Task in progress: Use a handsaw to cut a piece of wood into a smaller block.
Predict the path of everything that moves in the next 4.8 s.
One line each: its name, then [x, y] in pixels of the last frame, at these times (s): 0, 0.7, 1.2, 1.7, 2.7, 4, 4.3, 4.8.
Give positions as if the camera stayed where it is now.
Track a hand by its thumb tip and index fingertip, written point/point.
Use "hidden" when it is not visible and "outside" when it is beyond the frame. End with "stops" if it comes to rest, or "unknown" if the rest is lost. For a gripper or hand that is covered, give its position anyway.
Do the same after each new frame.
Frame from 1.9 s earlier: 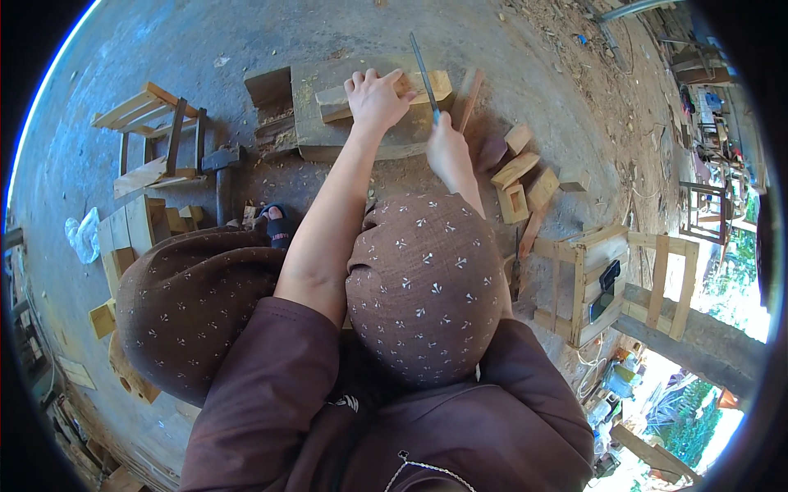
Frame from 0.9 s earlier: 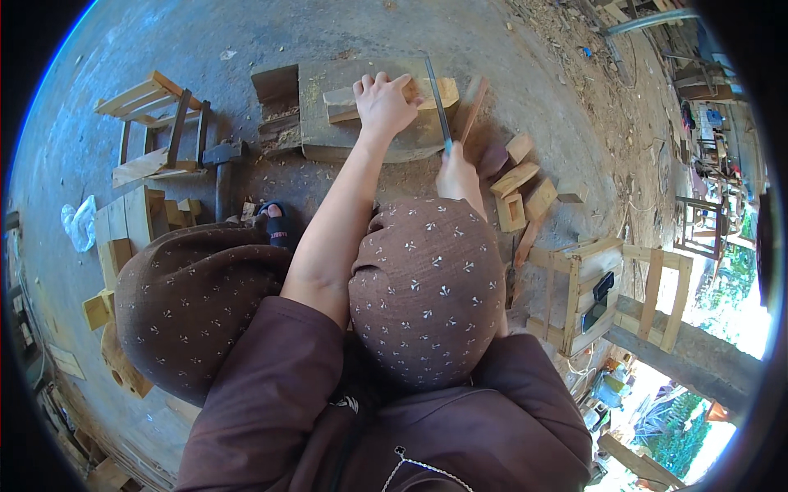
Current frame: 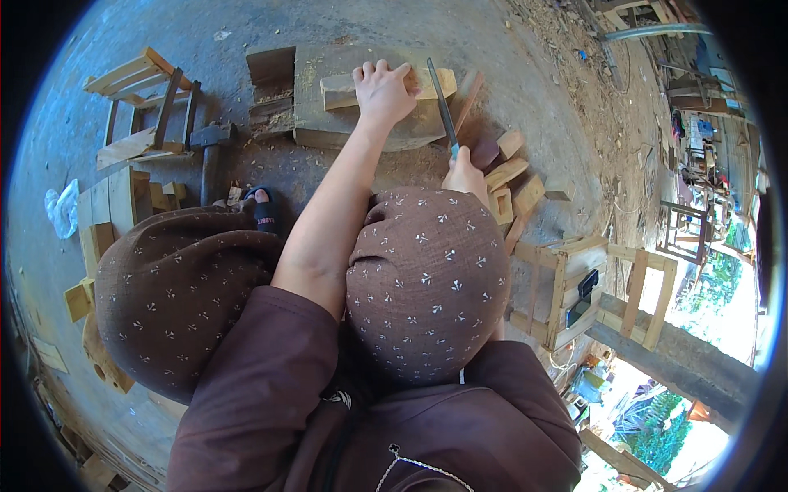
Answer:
long metal file with blue handle: [443, 108] [443, 106] [427, 61] [435, 85] [429, 67] [473, 122] [461, 119] [452, 117]
left hand: [414, 91]/[408, 70] [415, 90]/[408, 67] [413, 88]/[404, 65] [414, 89]/[406, 65] [413, 91]/[403, 67] [403, 102]/[405, 76] [403, 107]/[408, 80] [400, 89]/[394, 68]
right hand: [453, 166]/[457, 162] [455, 168]/[458, 161] [439, 112]/[443, 106] [441, 139]/[445, 135] [433, 122]/[435, 115] [460, 177]/[459, 178] [455, 177]/[454, 179] [450, 176]/[449, 178]

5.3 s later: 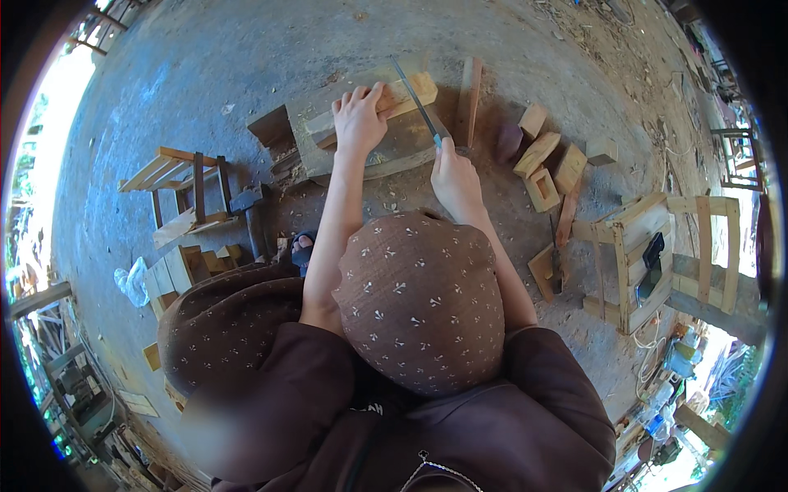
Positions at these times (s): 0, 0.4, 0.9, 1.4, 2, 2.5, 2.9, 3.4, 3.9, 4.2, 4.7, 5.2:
long metal file with blue handle: [419, 103] [417, 103] [410, 79] [425, 99] [425, 103] [400, 66] [414, 87] [428, 107] [413, 85] [420, 91] [434, 111] [404, 72]
left hand: [387, 112]/[381, 84] [389, 110]/[383, 84] [395, 108]/[386, 81] [397, 106]/[388, 82] [398, 105]/[388, 82] [402, 103]/[389, 80] [390, 104]/[387, 81] [389, 107]/[390, 83] [390, 109]/[391, 83] stops
right hand: [440, 152]/[446, 155] [440, 158]/[445, 159] [432, 130]/[437, 126] [450, 148]/[454, 146] [449, 147]/[454, 144] [431, 112]/[435, 103] [442, 134]/[446, 127] [452, 154]/[457, 150] [441, 131]/[446, 128] [447, 139]/[451, 136] [460, 161]/[464, 156] [434, 117]/[439, 114]

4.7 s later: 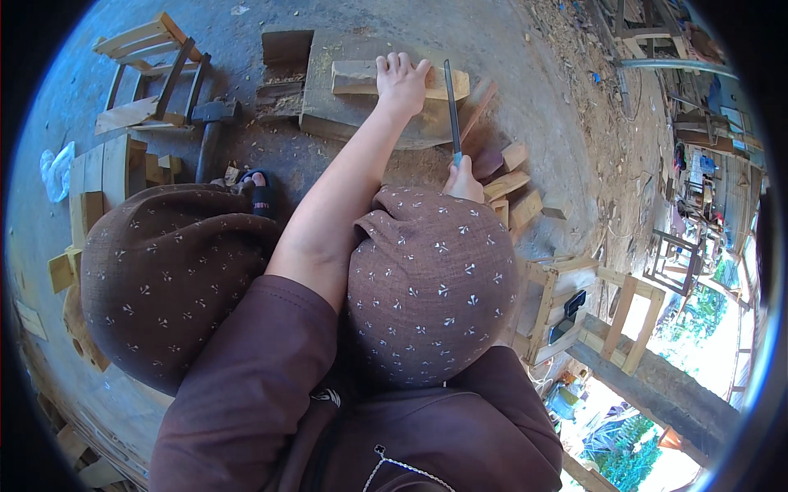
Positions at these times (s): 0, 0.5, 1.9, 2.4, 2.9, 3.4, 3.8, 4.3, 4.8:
long metal file with blue handle: [452, 109] [445, 62] [446, 79] [443, 63] [453, 86] [441, 107] [444, 56] [445, 80] [443, 119]
right hand: [453, 163]/[456, 160] [450, 114]/[452, 113] [444, 133]/[446, 129] [444, 112]/[446, 111] [450, 139]/[453, 136] [441, 169]/[445, 158] [443, 109]/[443, 104] [440, 133]/[444, 126] [434, 173]/[442, 159]

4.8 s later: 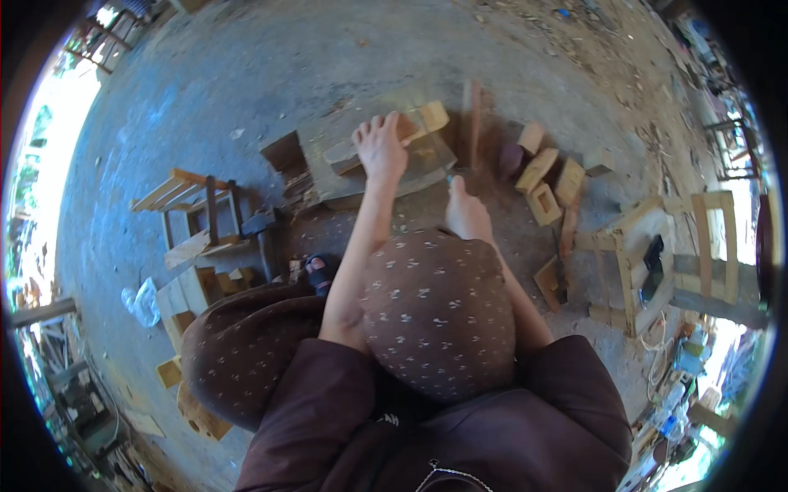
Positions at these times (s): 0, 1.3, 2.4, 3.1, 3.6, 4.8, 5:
long metal file with blue handle: [436, 146] [430, 141] [430, 115] [436, 108] [439, 106] [442, 103] [433, 124]
long pale wooden block: [387, 137] [382, 136] [385, 134] [392, 144] [391, 155] stops
left hand: [400, 142]/[392, 114] [400, 141]/[389, 112] [402, 140]/[391, 111] [420, 148]/[406, 124] [422, 162]/[416, 146] [419, 156]/[413, 142] [418, 156]/[413, 142]
right hand: [453, 197]/[455, 181] [450, 196]/[452, 185] [446, 158]/[449, 162] [452, 155]/[455, 161] [457, 155]/[460, 159] [457, 161]/[461, 162] [455, 168]/[460, 171]

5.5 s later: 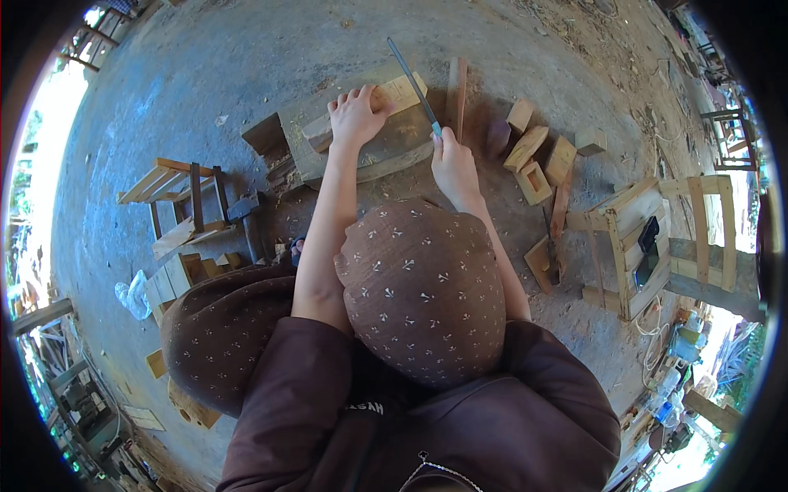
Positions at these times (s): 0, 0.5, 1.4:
long metal file with blue handle: [415, 86] [402, 96] [396, 89]
right hand: [435, 138]/[439, 141] [425, 145]/[430, 148] [422, 134]/[426, 131]

